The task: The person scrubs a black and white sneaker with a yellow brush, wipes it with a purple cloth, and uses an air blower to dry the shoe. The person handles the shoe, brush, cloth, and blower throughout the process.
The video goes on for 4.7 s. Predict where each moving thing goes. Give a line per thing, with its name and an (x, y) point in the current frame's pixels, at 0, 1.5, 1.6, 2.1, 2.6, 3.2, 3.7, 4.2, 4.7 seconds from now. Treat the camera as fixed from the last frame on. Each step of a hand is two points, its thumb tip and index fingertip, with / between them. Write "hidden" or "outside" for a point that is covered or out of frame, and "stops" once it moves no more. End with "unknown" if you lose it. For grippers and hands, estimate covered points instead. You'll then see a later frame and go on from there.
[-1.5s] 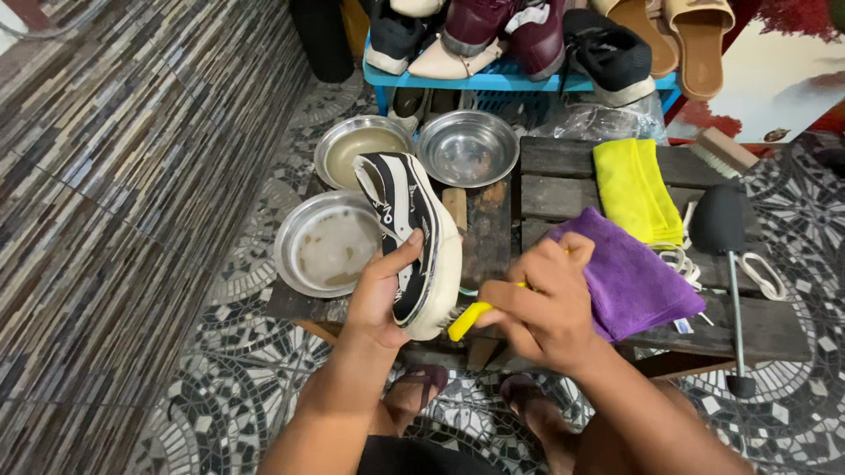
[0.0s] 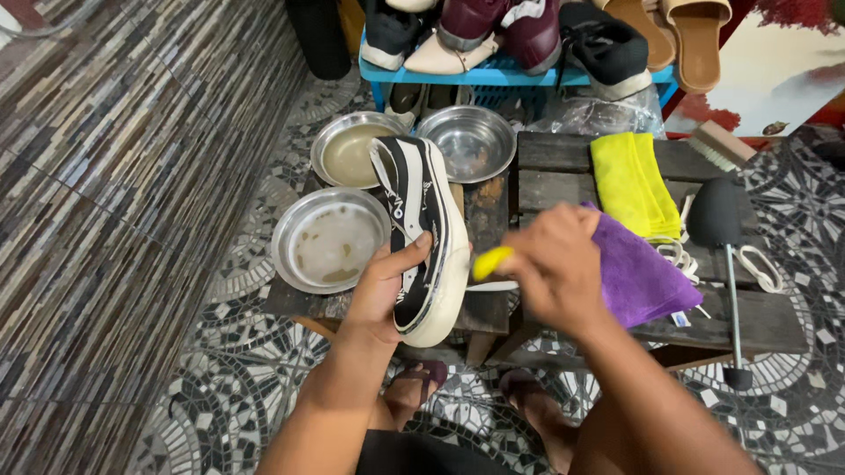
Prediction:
black and white sneaker: (425, 237) (393, 234) (386, 234) (393, 236) (375, 230) (335, 219) (335, 217) (356, 208) (391, 210)
yellow brush: (504, 256) (510, 293) (522, 281) (495, 283) (494, 279) (494, 267) (491, 274) (508, 285) (510, 280)
left hand: (436, 226)/(443, 216) (390, 210)/(394, 214) (389, 208)/(391, 209) (398, 211)/(402, 214) (389, 217)/(375, 207) (375, 222)/(309, 209) (386, 221)/(301, 206) (403, 221)/(342, 186) (418, 233)/(384, 188)
right hand: (496, 266)/(502, 252) (476, 314)/(483, 294) (484, 296)/(493, 287) (489, 288)/(501, 274) (497, 291)/(505, 278) (496, 280)/(503, 265) (490, 282)/(495, 270) (474, 306)/(482, 297) (471, 302)/(484, 290)

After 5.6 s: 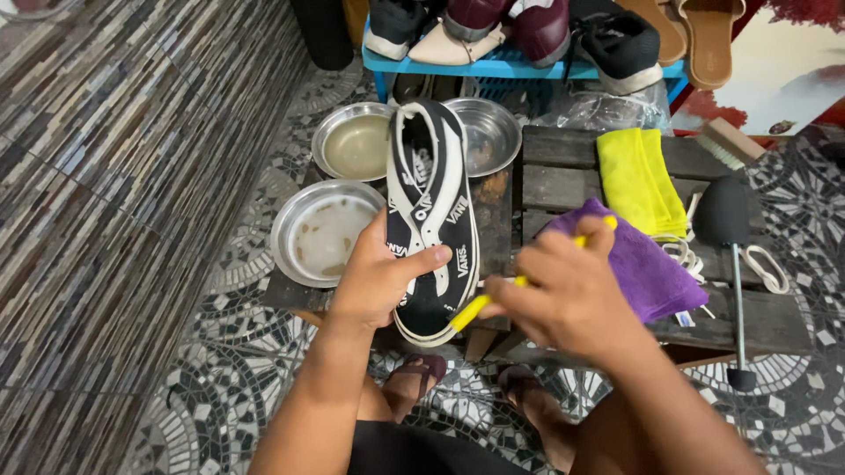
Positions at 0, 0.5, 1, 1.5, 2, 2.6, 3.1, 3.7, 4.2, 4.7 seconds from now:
yellow brush: (520, 281) (513, 291) (501, 278) (510, 259) (498, 282) (505, 274) (488, 294) (500, 286) (531, 240) (520, 240)
left hand: (449, 252)/(426, 199) (451, 250)/(428, 199) (450, 246)/(429, 196) (446, 244)/(430, 203) (450, 253)/(439, 215) (452, 251)/(440, 216) (452, 252)/(433, 210) (450, 254)/(433, 213) (445, 257)/(432, 214) (437, 240)/(427, 209)
right hand: (479, 303)/(494, 292) (471, 318)/(490, 307) (491, 287)/(509, 271) (506, 267)/(518, 252) (495, 293)/(500, 273) (502, 281)/(502, 267) (480, 304)/(490, 285) (492, 299)/(500, 282) (528, 245)/(530, 239) (517, 246)/(519, 239)

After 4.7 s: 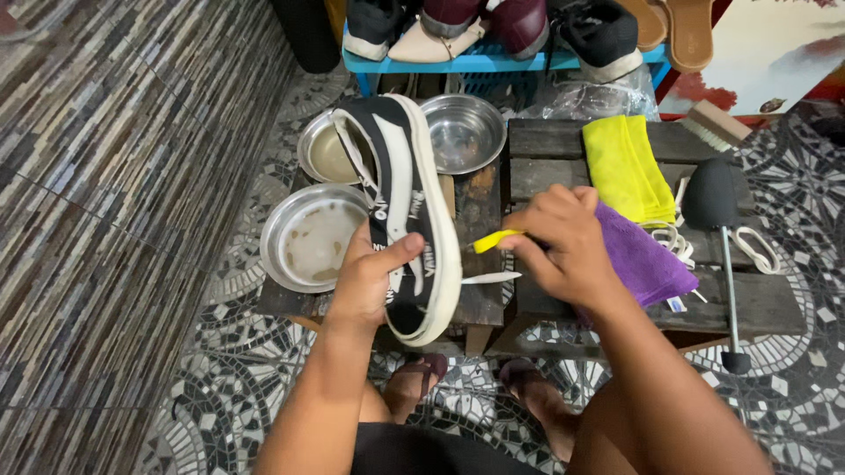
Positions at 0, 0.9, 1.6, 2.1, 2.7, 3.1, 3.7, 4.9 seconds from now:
black and white sneaker: (405, 218) (408, 221) (416, 230) (422, 234) (421, 230) (417, 224) (412, 221) (403, 221)
yellow brush: (503, 236) (502, 247) (487, 266) (478, 288) (480, 284) (494, 262) (480, 280) (514, 227)
left hand: (421, 240)/(410, 209) (421, 241)/(412, 209) (436, 243)/(421, 218) (442, 252)/(428, 224) (442, 248)/(428, 221) (441, 244)/(422, 210) (437, 244)/(416, 207) (417, 225)/(409, 210)
right hand: (499, 242)/(503, 234) (493, 253)/(494, 252) (478, 276)/(491, 261) (470, 298)/(482, 280) (475, 294)/(487, 279) (491, 270)/(497, 256) (476, 295)/(483, 273) (511, 232)/(511, 231)

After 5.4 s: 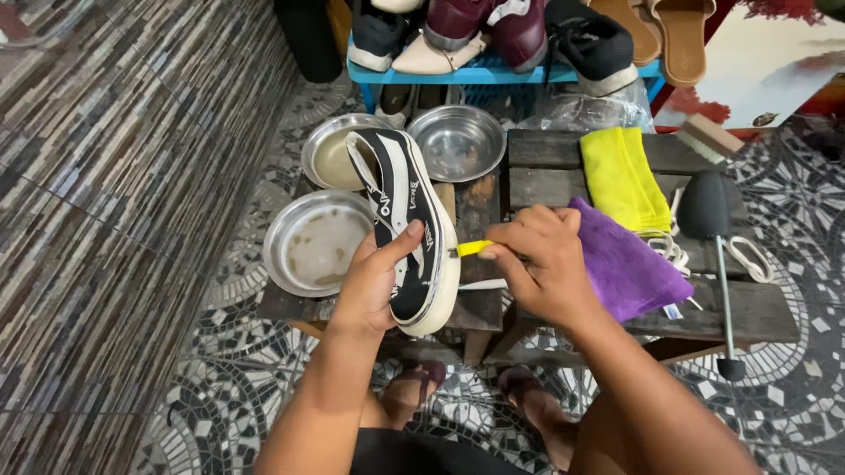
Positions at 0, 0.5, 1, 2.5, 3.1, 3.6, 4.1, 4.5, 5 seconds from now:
black and white sneaker: (411, 227) (409, 230) (407, 229) (393, 221) (400, 223) (346, 216) (333, 210) stops
yellow brush: (483, 245) (466, 275) (476, 255) (457, 288) (468, 244) (440, 283) (450, 255) (444, 266) (447, 274)
left hand: (419, 221)/(419, 218) (414, 217)/(421, 217) (417, 224)/(414, 217) (405, 209)/(398, 211) (405, 212)/(406, 215) (354, 204)/(351, 204) (354, 199)/(329, 187) (354, 202)/(329, 197) (360, 200)/(316, 195)
right hand: (482, 250)/(485, 247) (468, 282)/(472, 279) (475, 257)/(484, 255) (457, 298)/(468, 285) (468, 250)/(471, 251) (440, 291)/(454, 285) (450, 262)/(461, 255) (447, 276)/(461, 270) (454, 279)/(469, 280)

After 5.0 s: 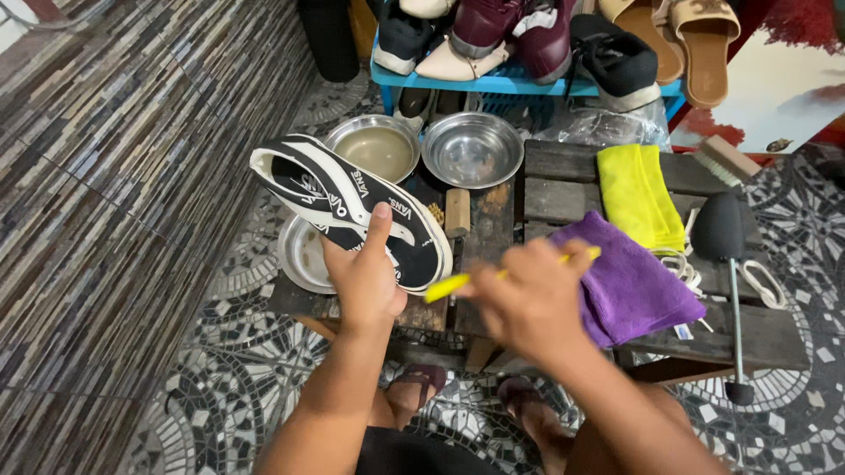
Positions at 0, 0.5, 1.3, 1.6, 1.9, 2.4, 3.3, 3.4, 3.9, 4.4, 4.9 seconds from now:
black and white sneaker: (357, 212) (358, 202) (362, 204) (373, 203) (384, 201) (395, 202) (411, 209) stops
yellow brush: (465, 280) (483, 280) (505, 269) (502, 273) (491, 274) (486, 283) (502, 263) (497, 276) (496, 267) (493, 280) (512, 251)
left hand: (382, 201)/(336, 193) (408, 208)/(326, 184) (408, 212)/(332, 189) (416, 214)/(347, 182) (422, 215)/(360, 179) (427, 221)/(374, 178) (439, 230)/(401, 188) (438, 229)/(401, 188) (439, 232)/(402, 190) (445, 236)/(407, 192) (435, 226)/(400, 194)
right hand: (471, 285)/(485, 287) (482, 283)/(489, 278) (480, 287)/(492, 283) (478, 288)/(491, 285) (490, 279)/(504, 275) (481, 287)/(496, 282) (500, 270)/(506, 260) (499, 283)/(509, 275) (492, 275)/(503, 264) (491, 286)/(504, 276) (513, 260)/(525, 253)

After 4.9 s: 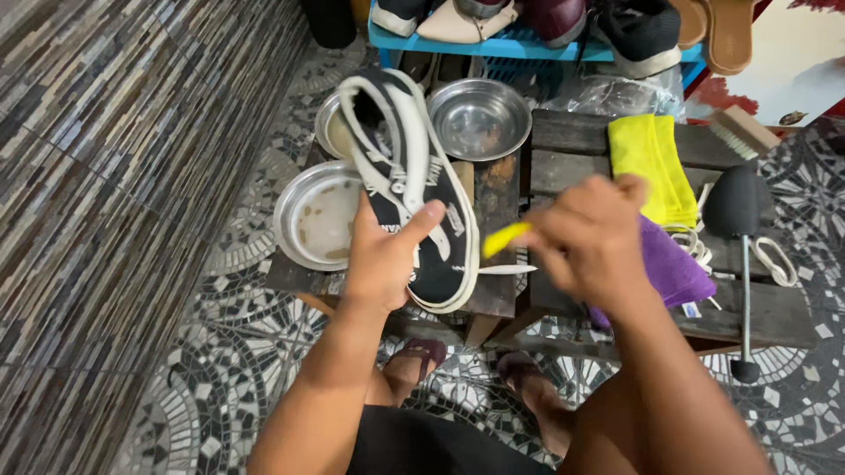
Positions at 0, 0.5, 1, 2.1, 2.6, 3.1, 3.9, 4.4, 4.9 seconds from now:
black and white sneaker: (415, 190) (401, 196) (374, 198) (375, 198) (400, 204) (404, 205) (421, 211) (420, 212) (399, 196)
yellow brush: (518, 230) (496, 260) (519, 263) (501, 252) (512, 262) (506, 265) (521, 261) (513, 272) (496, 294)
left hand: (437, 203)/(399, 169) (407, 187)/(393, 172) (384, 185)/(364, 173) (386, 182)/(357, 177) (405, 193)/(397, 173) (404, 194)/(401, 176) (421, 199)/(437, 186) (419, 203)/(440, 191) (404, 198)/(395, 171)
right hand: (518, 239)/(531, 231) (496, 268)/(508, 259) (492, 266)/(490, 265) (499, 251)/(512, 249) (504, 270)/(526, 258) (496, 281)/(519, 262) (515, 268)/(528, 254) (507, 284)/(519, 263) (493, 306)/(507, 286)

